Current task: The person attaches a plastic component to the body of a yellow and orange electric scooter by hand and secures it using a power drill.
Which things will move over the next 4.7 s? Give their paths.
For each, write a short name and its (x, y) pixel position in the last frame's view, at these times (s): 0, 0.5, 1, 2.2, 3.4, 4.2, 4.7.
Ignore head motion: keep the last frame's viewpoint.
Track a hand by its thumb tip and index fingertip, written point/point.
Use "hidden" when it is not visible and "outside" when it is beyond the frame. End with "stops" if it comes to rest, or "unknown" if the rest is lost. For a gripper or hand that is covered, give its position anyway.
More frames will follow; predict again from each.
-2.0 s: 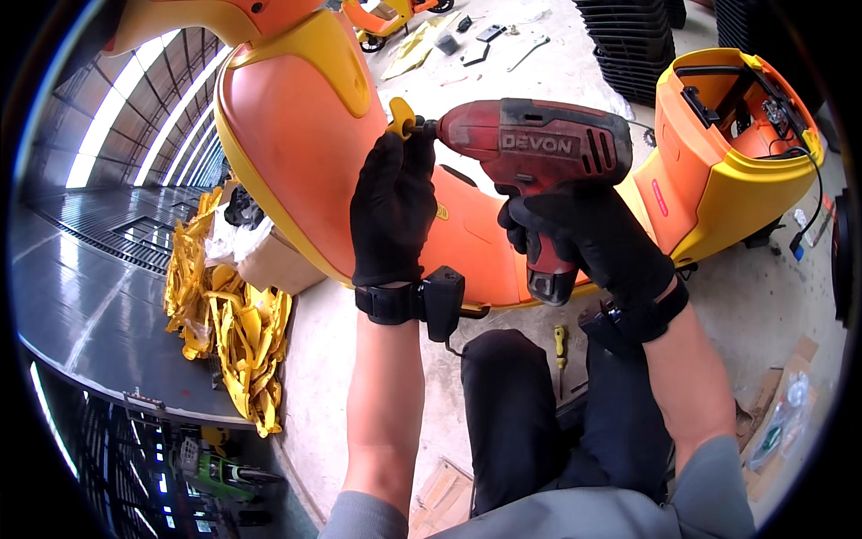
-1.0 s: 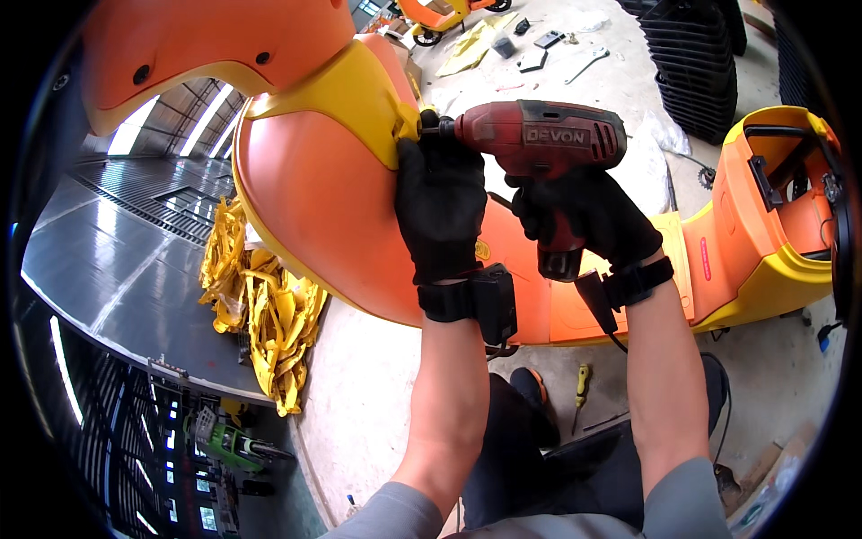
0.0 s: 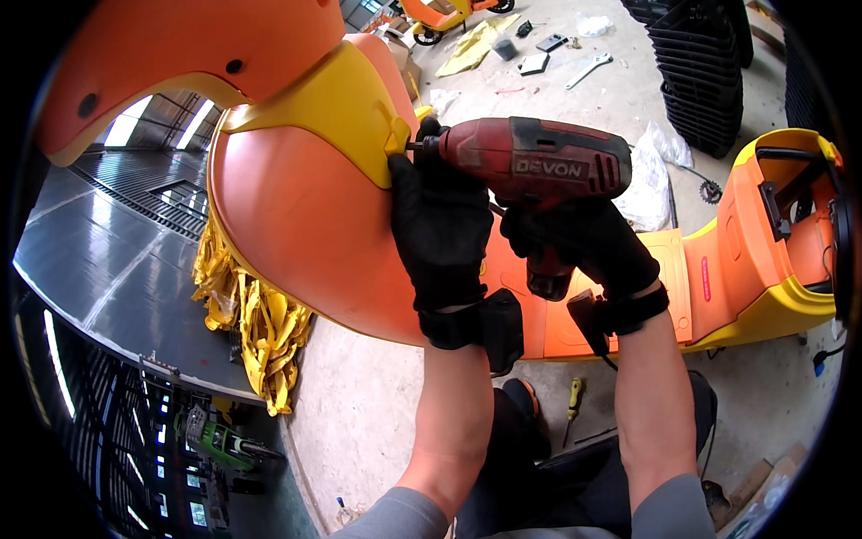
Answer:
red cordless drill: (536, 164) (527, 163) (522, 162) (509, 163) (539, 176) (587, 234) (580, 296)
yellow plastic hook: (397, 136) (395, 138) (394, 137) (398, 137) (450, 132) (459, 163) (546, 217)
left hand: (391, 162)/(420, 128) (390, 165)/(414, 129) (390, 165)/(416, 125) (389, 166)/(418, 126) (431, 160)/(443, 121) (444, 177)/(455, 156) (520, 221)/(540, 209)
right hand: (527, 223)/(514, 196) (527, 227)/(520, 203) (537, 230)/(522, 204) (529, 225)/(520, 195) (570, 233)/(541, 198) (608, 252)/(592, 219) (608, 301)/(611, 285)

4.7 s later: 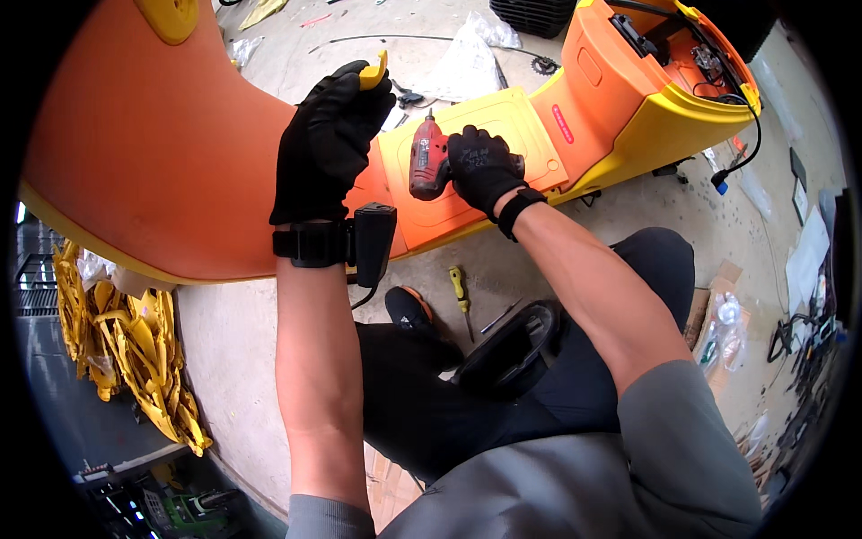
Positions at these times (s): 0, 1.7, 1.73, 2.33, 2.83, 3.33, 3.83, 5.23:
red cordless drill: (432, 159) (490, 191) (490, 191) (490, 191) (490, 191) (490, 191) (490, 191) hidden
yellow plastic hook: (373, 71) (748, 263) (726, 251) (670, 303) (657, 332) (670, 331) (677, 335) (596, 182)
small dark screw: hidden hidden hidden (676, 319) (647, 344) hidden hidden hidden
left hand: (342, 81)/(364, 67) (712, 283)/(724, 241) (719, 263)/(725, 222) (671, 290)/(667, 281) (660, 327)/(655, 321) (673, 332)/(679, 322) (677, 322)/(703, 303) (601, 176)/(598, 183)
right hand: (464, 169)/(462, 152) (596, 362)/(611, 354) (595, 361)/(609, 353) (604, 338)/(612, 325) (663, 342)/(652, 327) (670, 345)/(662, 342) (683, 345)/(676, 347) (627, 349)/(624, 350)

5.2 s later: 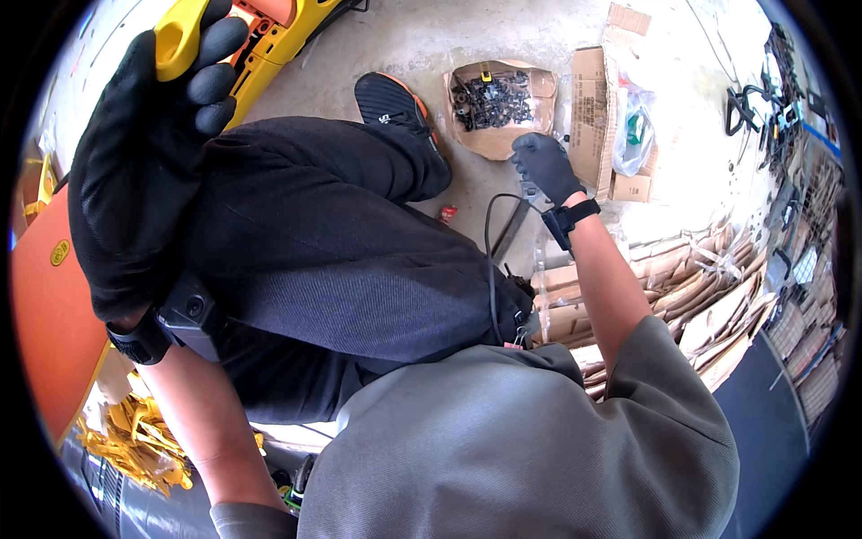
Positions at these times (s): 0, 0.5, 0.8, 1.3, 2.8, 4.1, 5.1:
yellow plastic hook: (178, 36) (188, 30) (188, 38) (194, 39) (191, 42) (195, 47) (212, 7)
left hand: (140, 49)/(215, 17) (134, 53)/(198, 21) (135, 59)/(187, 27) (133, 70)/(193, 32) (120, 86)/(171, 42) (133, 77)/(188, 30) (170, 45)/outside
right hand: (518, 149)/(515, 151) (518, 153)/(516, 157) (515, 146)/(514, 153) (498, 110)/(500, 104) (506, 103)/(504, 99) (506, 89)/(492, 84) (432, 20)/outside

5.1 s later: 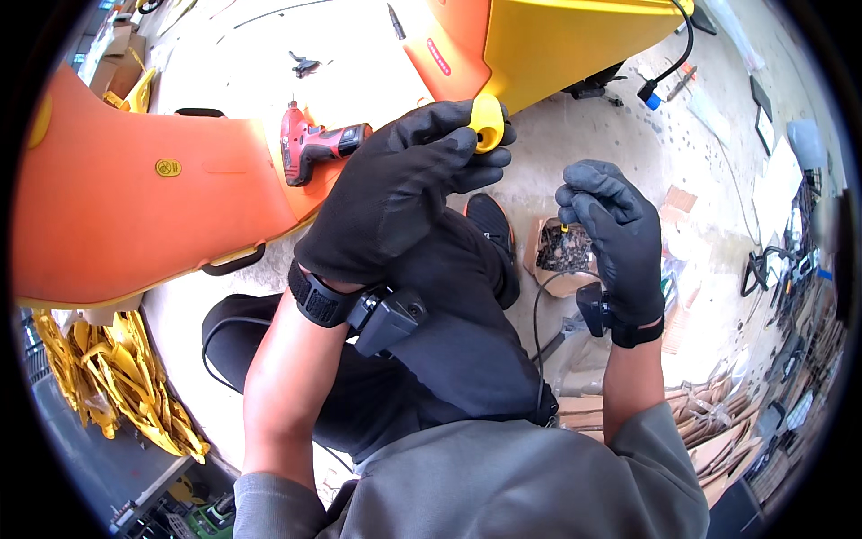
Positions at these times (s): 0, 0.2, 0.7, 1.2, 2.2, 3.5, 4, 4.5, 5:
yellow plastic hook: (486, 123) (491, 124) (495, 122) (490, 124) (481, 126) hidden hidden hidden (511, 134)
small dark screw: hidden (551, 167) (503, 148) (491, 145) (575, 171) hidden hidden hidden hidden
left hand: (460, 129)/(484, 111) (465, 136)/(487, 113) (467, 140)/(490, 124) (462, 138)/(487, 121) (454, 140)/(475, 119) (379, 117)/(400, 103) (363, 120)/(388, 104) (381, 122)/(410, 104) (480, 144)/(500, 123)
right hand: (581, 198)/(573, 171) (562, 190)/(560, 153) (516, 164)/(526, 136) (512, 165)/(520, 143) (586, 194)/(593, 169) (563, 245)/(562, 233) (562, 241)/(565, 228) (570, 245)/(565, 239) (571, 201)/(560, 182)

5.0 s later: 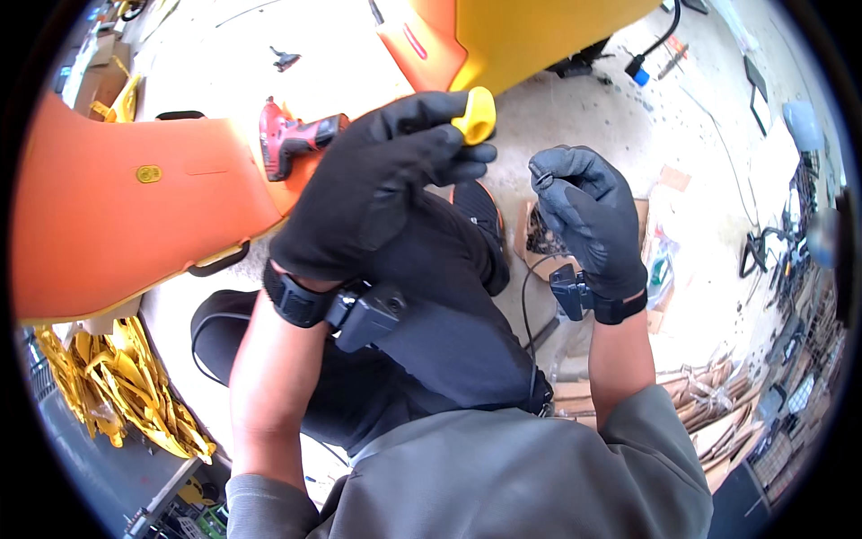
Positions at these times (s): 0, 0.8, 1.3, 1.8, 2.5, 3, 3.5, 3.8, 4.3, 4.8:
yellow plastic hook: (475, 116) (462, 117) (458, 111) (459, 111) (453, 113) (455, 116) (457, 120) (456, 119) (461, 122) (463, 123)
small dark screw: (543, 178) (462, 138) (459, 136) (459, 134) (453, 133) (455, 135) (458, 137) hidden hidden hidden
left hand: (441, 129)/(464, 105) (433, 139)/(457, 108) (429, 130)/(451, 103) (433, 135)/(453, 109) (422, 135)/(445, 107) (424, 134)/(445, 107) (424, 132)/(453, 112) (424, 134)/(456, 112) (432, 138)/(459, 118) (435, 141)/(460, 121)
right hand: (547, 183)/(535, 163) (479, 150)/(500, 139) (476, 151)/(492, 126) (470, 153)/(485, 131) (469, 157)/(483, 136) (467, 152)/(478, 132) (471, 146)/(497, 120) (466, 144)/(488, 116) (474, 139)/(460, 124) (470, 144)/(461, 127)

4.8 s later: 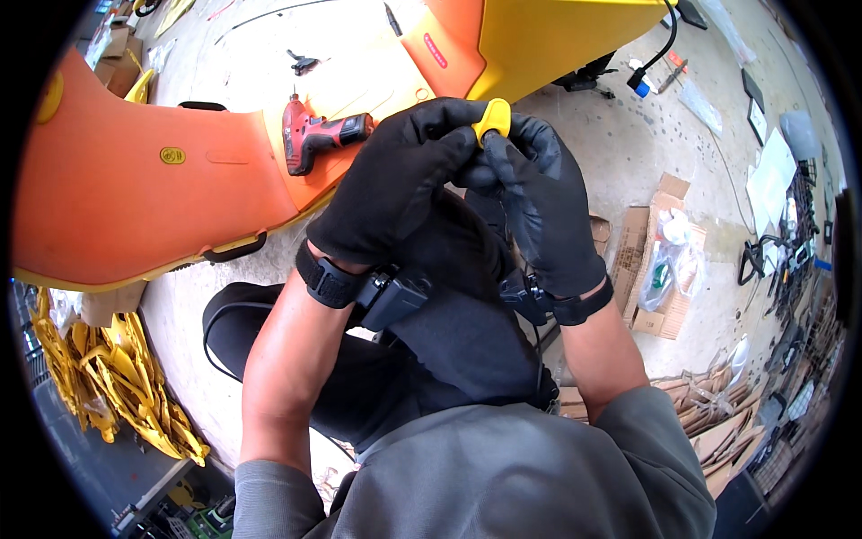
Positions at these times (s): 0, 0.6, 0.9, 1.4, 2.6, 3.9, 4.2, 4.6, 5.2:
yellow plastic hook: (493, 120) (490, 114) (494, 119) (484, 122) (468, 160) (463, 134) (447, 127) (448, 127) (439, 126)
small dark screw: hidden (494, 130) hidden hidden (510, 153) hidden hidden hidden hidden
left hand: (468, 134)/(489, 119) (466, 124)/(483, 107) (478, 128)/(490, 113) (483, 133)/(484, 135) (501, 169)/(503, 174) (479, 138)/(497, 115) (442, 117)/(459, 105) (435, 107)/(450, 97) (437, 108)/(445, 99)
right hand: (499, 138)/(489, 125) (521, 136)/(519, 114) (503, 147)/(514, 123) (503, 147)/(508, 123) (531, 167)/(522, 132) (589, 243)/(594, 241) (578, 251)/(582, 249) (536, 248)/(536, 233) (535, 253)/(535, 240)

